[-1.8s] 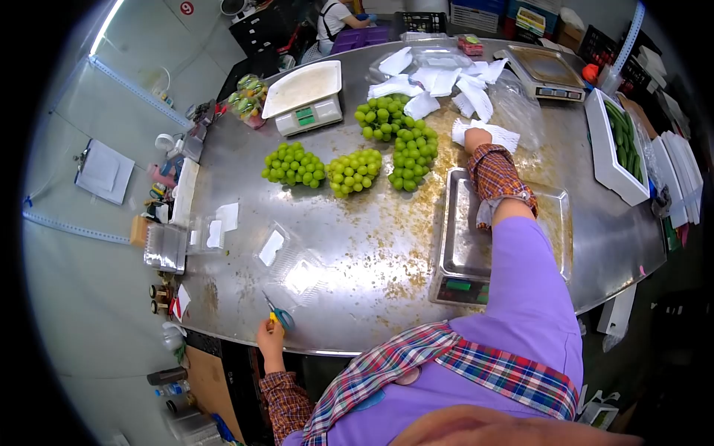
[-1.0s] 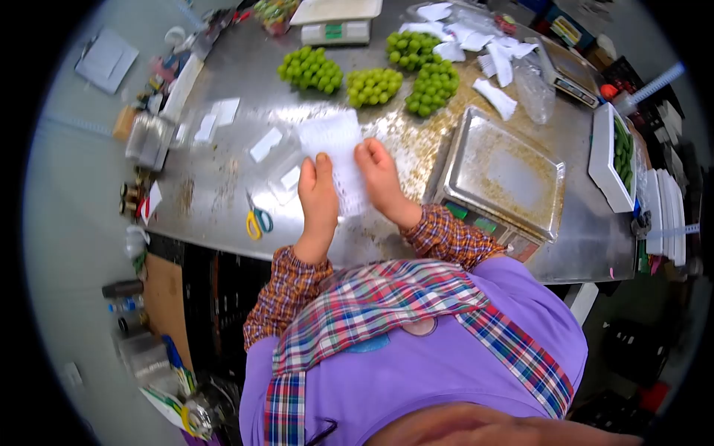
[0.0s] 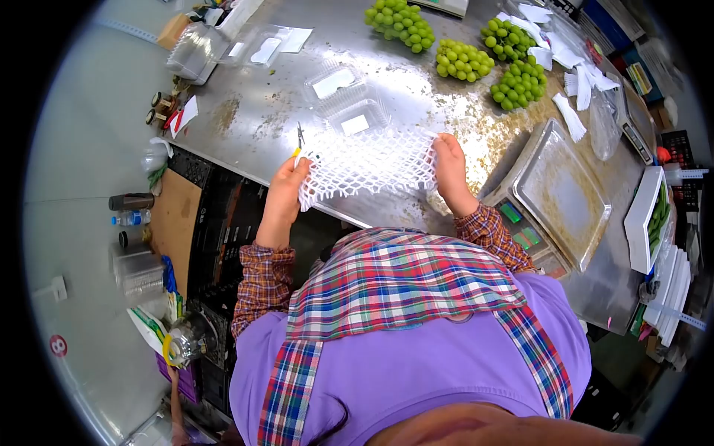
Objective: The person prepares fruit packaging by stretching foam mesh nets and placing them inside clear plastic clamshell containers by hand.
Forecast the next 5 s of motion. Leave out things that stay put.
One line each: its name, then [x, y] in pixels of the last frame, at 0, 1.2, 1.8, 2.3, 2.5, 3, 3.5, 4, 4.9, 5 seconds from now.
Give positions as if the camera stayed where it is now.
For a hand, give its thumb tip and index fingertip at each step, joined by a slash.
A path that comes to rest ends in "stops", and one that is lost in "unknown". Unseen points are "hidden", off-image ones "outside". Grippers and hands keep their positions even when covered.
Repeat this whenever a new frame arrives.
white foam mesh net: [368, 165] [366, 115] [384, 143] [374, 147] [374, 147] [374, 147] [374, 147] [374, 147] [363, 181] [364, 184]
white foam mesh net: [569, 116] [569, 116] [566, 110] [588, 102] [603, 123] [500, 223] [477, 176] [456, 181] [420, 195] [423, 196]
clear clamshell with green label: [346, 103] [346, 103] [367, 118] [364, 123] [364, 123] [364, 123] [364, 123] [364, 123] [367, 166] [370, 168]
clear clamshell with blue label: [253, 50] [253, 50] [253, 50] [253, 50] [253, 50] [245, 39] [254, 41] [251, 78] stops
left hand: [306, 159]/[315, 160] [368, 129]/[368, 125] [377, 156]/[385, 141] [356, 111]/[356, 102] [280, 67]/[275, 62] [261, 39]/[259, 41] [177, 62]/[184, 65] [274, 80]/[256, 65] [347, 141]/[341, 138] [345, 139]/[341, 132]
right hand: [434, 140]/[428, 142] [418, 160]/[414, 153] [568, 114]/[572, 111] [586, 101]/[591, 102] [606, 133]/[604, 134] [497, 235]/[505, 222] [480, 190]/[481, 175] [465, 193]/[465, 172] [423, 206]/[423, 196] [425, 208]/[425, 198]

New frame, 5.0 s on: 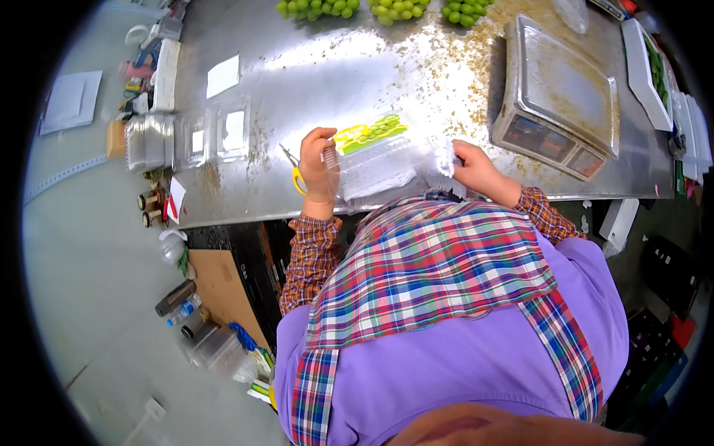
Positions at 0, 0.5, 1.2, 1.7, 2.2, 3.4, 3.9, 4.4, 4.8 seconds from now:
white foam mesh net: [376, 173] [373, 141] stops
white foam mesh net: [438, 157] [444, 115] [452, 95] [394, 106] [392, 110] [392, 85] [373, 132] [353, 174] [293, 183]
clear clamshell with green label: [374, 156] [330, 116] stops
clear clamshell with blue label: [216, 134] [216, 134] [216, 134] [216, 134] [216, 134] [216, 134] [216, 134] [216, 134] [200, 140]
clear clamshell with blue label: hidden hidden hidden hidden hidden hidden hidden [208, 142] [183, 155]
left hand: [334, 144]/[327, 141] [372, 121]/[367, 107] [338, 105]/[345, 98] [345, 107]/[355, 108] [350, 113]/[352, 116] [338, 101]/[355, 87] [331, 162]/[342, 162] [174, 171]/[178, 155] [181, 157]/[178, 159]
right hand: [446, 168]/[441, 158] [445, 130]/[440, 116] [516, 78]/[509, 90] outside outside [402, 54]/[384, 89] [411, 62]/[402, 66] [373, 151]/[367, 147] [310, 160]/[306, 157]

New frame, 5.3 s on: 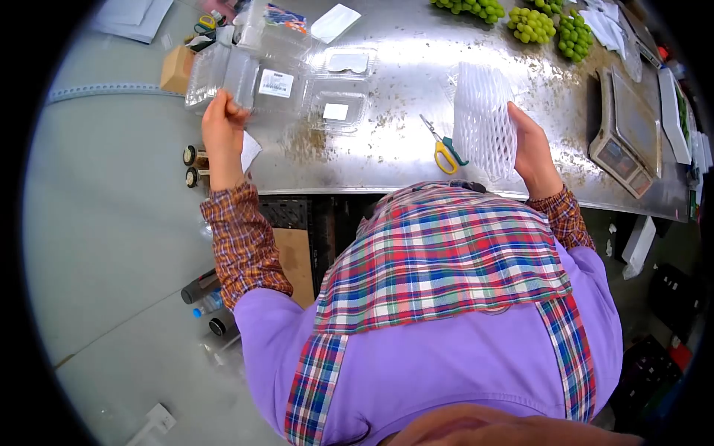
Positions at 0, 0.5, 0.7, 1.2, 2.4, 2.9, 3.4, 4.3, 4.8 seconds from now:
white foam mesh net: [484, 120] [482, 119] [493, 107] [376, 110] [376, 156] [349, 185] [347, 181] [369, 161] [369, 161]
white foam mesh net: [617, 27] [617, 27] [617, 27] [617, 27] [617, 27] [617, 27] hidden [546, 93] [450, 89]
clear clamshell with blue label: [273, 61] [347, 71] [413, 107] [394, 129] [384, 126] [367, 130] [320, 147] [342, 94] [342, 94]
clear clamshell with blue label: [340, 89] [340, 89] [340, 89] [340, 89] [340, 89] [340, 89] [340, 89] [195, 79] [273, 104]
left hand: [220, 92]/[229, 97] [286, 112]/[298, 120] [406, 128]/[392, 129] [343, 142]/[341, 133] [395, 174]/[385, 137] [381, 190]/[367, 150] [340, 206]/[332, 170] [163, 141]/[172, 134] [220, 157]/[229, 149]
right hand: [510, 106]/[492, 103] [512, 98]/[492, 95] [519, 88]/[505, 86] [406, 135]/[401, 122] [587, 52]/[581, 44] [625, 28]/[621, 29] unknown

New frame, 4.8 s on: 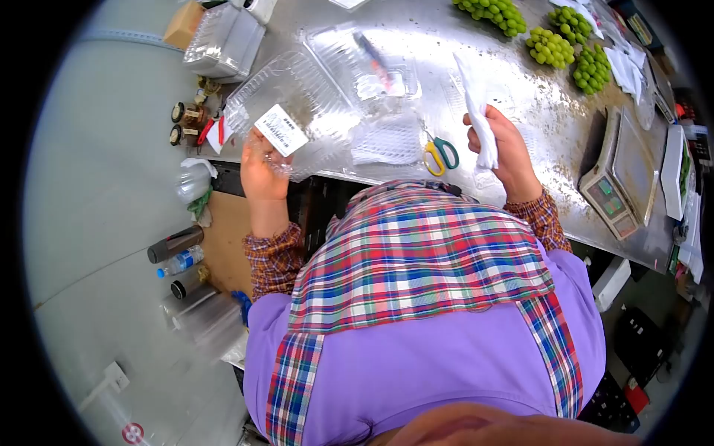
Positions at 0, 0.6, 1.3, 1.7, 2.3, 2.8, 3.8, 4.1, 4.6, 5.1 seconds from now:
white foam mesh net: [476, 111] [477, 118] [485, 124] [484, 124] [517, 104] [421, 128] [362, 114] [366, 146] [377, 129] [336, 83]
clear clamshell with blue label: [385, 114] [385, 114] [385, 114] [385, 114] [385, 114] [385, 114] [385, 114] [385, 114] [385, 114] [332, 65]
clear clamshell with blue label: [321, 100] [356, 137] [350, 146] [353, 143] [370, 109] [373, 118] [373, 118] [373, 118] [373, 118] [334, 65]
left hand: [251, 132]/[260, 125] [278, 151]/[285, 145] [266, 147]/[279, 143] [266, 146]/[276, 140] [368, 158]/[375, 150] [372, 122]/[380, 115] [309, 82]/[317, 76] [315, 113]/[321, 107] [387, 170]/[391, 145] [330, 111]/[338, 96]
right hand: [476, 119]/[464, 110] [463, 108]/[443, 113] [473, 117]/[451, 118] [474, 118]/[449, 115] [516, 113]/[504, 110] [439, 121]/[438, 109] [382, 146]/[374, 141] [377, 167]/[366, 162] [385, 175]/[375, 157] [447, 162]/[442, 149]

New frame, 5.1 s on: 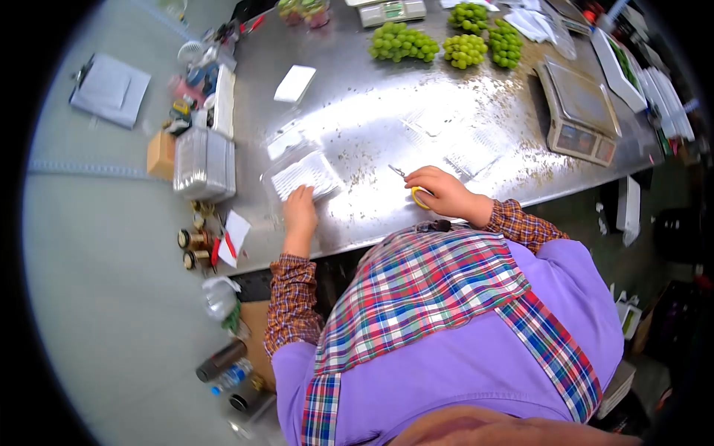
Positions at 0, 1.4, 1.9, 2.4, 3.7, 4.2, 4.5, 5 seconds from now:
yellow and green scissors: [415, 190] [391, 193] stops
white foam mesh net: [474, 152] [460, 165] [462, 155] [467, 150] [469, 145] [470, 147] [486, 152] [486, 152]
white foam mesh net: [306, 177] [279, 174] stops
clear clamshell with green label: [455, 136] [440, 143] [442, 136] [444, 131] [445, 130] [444, 132] [452, 130] [452, 130]
clear clamshell with blue label: [297, 163] [271, 161] [271, 161] [271, 161] [271, 161] [271, 161] [271, 161] hidden
clear clamshell with blue label: [297, 163] [271, 162] stops
clear clamshell with pink label: hidden outside outside outside outside outside [624, 55] [695, 217]
left hand: [311, 202]/[311, 187] [474, 177]/[466, 165] [478, 172]/[472, 161] [480, 167]/[474, 158] stops
right hand: [418, 196]/[408, 188] [596, 58]/[592, 54] outside outside outside outside unknown

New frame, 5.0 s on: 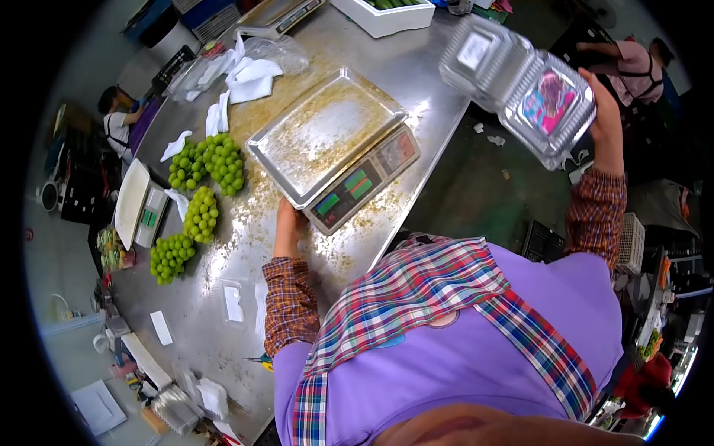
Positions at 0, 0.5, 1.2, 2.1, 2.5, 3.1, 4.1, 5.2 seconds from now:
clear clamshell with pink label: [517, 87] [491, 60] [401, 71] [397, 73] [403, 69] [410, 61] [449, 78] [438, 79]
digital scale with steel tray: [332, 147] [326, 163] [307, 188] stops
left hand: [290, 189]/[302, 185] [292, 224]/[286, 215] [266, 280]/[262, 280] [425, 99]/[424, 100] [430, 86]/[426, 88] [436, 72]/[431, 75] [453, 61]/[453, 69] [437, 54]/[438, 62]
right hand: [590, 74]/[576, 68] [520, 28]/[511, 28] [383, 36]/[379, 28] [435, 79]/[433, 83] [436, 62]/[429, 65] [439, 51]/[428, 50] [441, 48]/[431, 47] [439, 54]/[431, 48]

